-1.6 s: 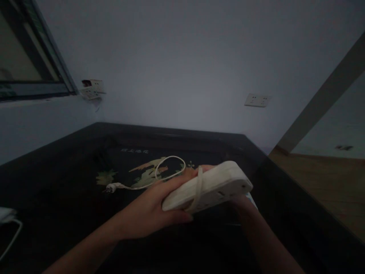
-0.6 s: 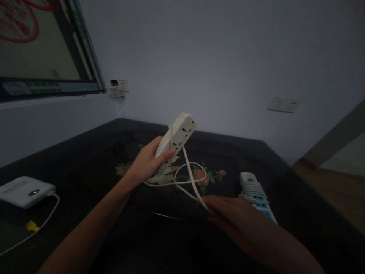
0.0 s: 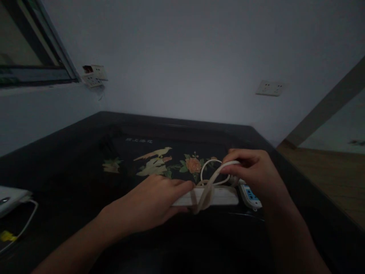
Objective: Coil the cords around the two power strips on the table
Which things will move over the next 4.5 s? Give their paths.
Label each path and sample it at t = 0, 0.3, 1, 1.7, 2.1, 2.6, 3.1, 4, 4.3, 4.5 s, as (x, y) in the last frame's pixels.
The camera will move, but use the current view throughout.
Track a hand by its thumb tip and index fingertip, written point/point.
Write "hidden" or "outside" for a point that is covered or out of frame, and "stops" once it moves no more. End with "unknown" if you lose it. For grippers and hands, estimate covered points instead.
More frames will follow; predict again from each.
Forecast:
white power strip with cord: (200, 197) (214, 186) (158, 135) (185, 167) (204, 208) (197, 154) (162, 136) (205, 190) (209, 204) (207, 200)
left hand: (184, 206)/(193, 195) (189, 202)/(199, 180) (159, 139)/(158, 138) (179, 178)/(180, 167) (185, 221)/(196, 207) (182, 188)/(186, 161) (164, 142)/(163, 136) (192, 204)/(197, 190) unknown
right hand: (218, 165)/(222, 169) (215, 154)/(216, 165) (185, 188)/(174, 182) unknown

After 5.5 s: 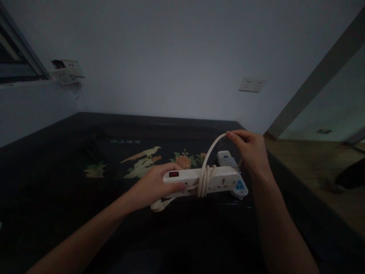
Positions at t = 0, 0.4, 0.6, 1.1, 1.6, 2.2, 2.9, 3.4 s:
white power strip with cord: (201, 181) (192, 153) (165, 132) (148, 123) (137, 119) (184, 168) (212, 204) (189, 155)
left hand: (186, 186)/(185, 180) (163, 159)/(165, 155) (150, 139)/(152, 139) (137, 133)/(134, 129) (132, 133)/(127, 125) (176, 174)/(176, 164) (188, 215)/(197, 197) (149, 170)/(160, 153)
right hand: (225, 133)/(223, 136) (206, 148)/(204, 155) (186, 160)/(181, 163) (172, 177)/(170, 170) outside/(132, 249) (301, 166)/(290, 160) (245, 125)/(246, 130) unknown

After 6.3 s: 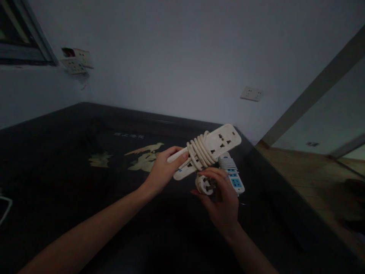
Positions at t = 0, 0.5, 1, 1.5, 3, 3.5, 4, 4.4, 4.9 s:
white power strip with cord: (202, 151) (204, 155) (203, 156) (201, 155) (200, 149) (206, 151) (205, 154) (207, 161) (206, 157)
left hand: (190, 154)/(189, 156) (196, 166)/(194, 161) (198, 163)/(197, 158) (192, 157)/(194, 157) (195, 166)/(189, 157) (198, 175)/(191, 160) (203, 172)/(199, 161) (200, 167)/(202, 163) (203, 171)/(197, 164)
right hand: (194, 188)/(200, 175) (209, 186)/(217, 176) (202, 188)/(207, 178) (196, 188)/(197, 169) (203, 180)/(205, 165) (208, 189)/(217, 175) (213, 182)/(217, 165) (223, 184)/(220, 169) (215, 183)/(210, 171)

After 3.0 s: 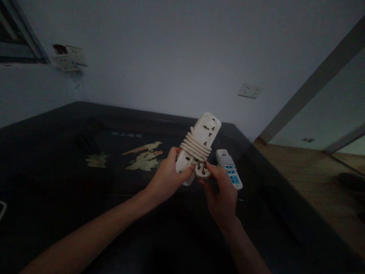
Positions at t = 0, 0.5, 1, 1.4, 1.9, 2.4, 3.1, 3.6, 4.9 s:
white power strip with cord: (197, 147) (203, 149) (203, 152) (204, 158) (203, 155) (203, 153) (203, 154) (207, 158) (207, 159)
left hand: (192, 164)/(186, 155) (196, 172)/(189, 158) (201, 169)/(196, 159) (197, 164)/(200, 161) (201, 168)/(195, 162) (201, 173)/(194, 160) (200, 163)/(197, 159) (199, 162)/(200, 158) (196, 161)/(205, 170)
right hand: (201, 177)/(202, 162) (206, 186)/(214, 172) (210, 179)/(214, 162) (221, 181)/(217, 166) (213, 180)/(208, 168) (214, 179)/(213, 169) (223, 182)/(223, 173) (224, 183)/(224, 174) (220, 183)/(220, 171)

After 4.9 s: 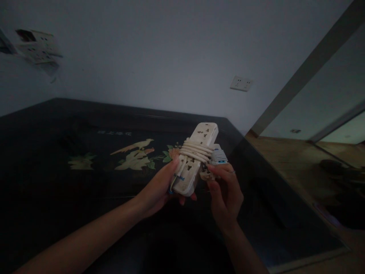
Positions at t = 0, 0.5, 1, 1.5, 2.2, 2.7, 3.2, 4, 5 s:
white power strip with cord: (196, 156) (195, 157) (195, 154) (194, 152) (192, 148) (189, 149) (194, 146) (186, 150) (193, 164)
left hand: (184, 159)/(194, 168) (199, 178)/(197, 167) (197, 181)/(190, 165) (198, 178)/(189, 160) (182, 174)/(179, 154) (183, 175)/(176, 156) (187, 174)/(177, 144) (181, 159)/(179, 148) (195, 176)/(191, 163)
right hand: (210, 181)/(209, 169) (211, 179)/(204, 165) (205, 177)/(199, 165) (203, 173)/(203, 168) (195, 177)/(197, 175) (195, 172)/(200, 160) (193, 174)/(198, 161) (187, 179)/(189, 168) (184, 190)/(193, 173)

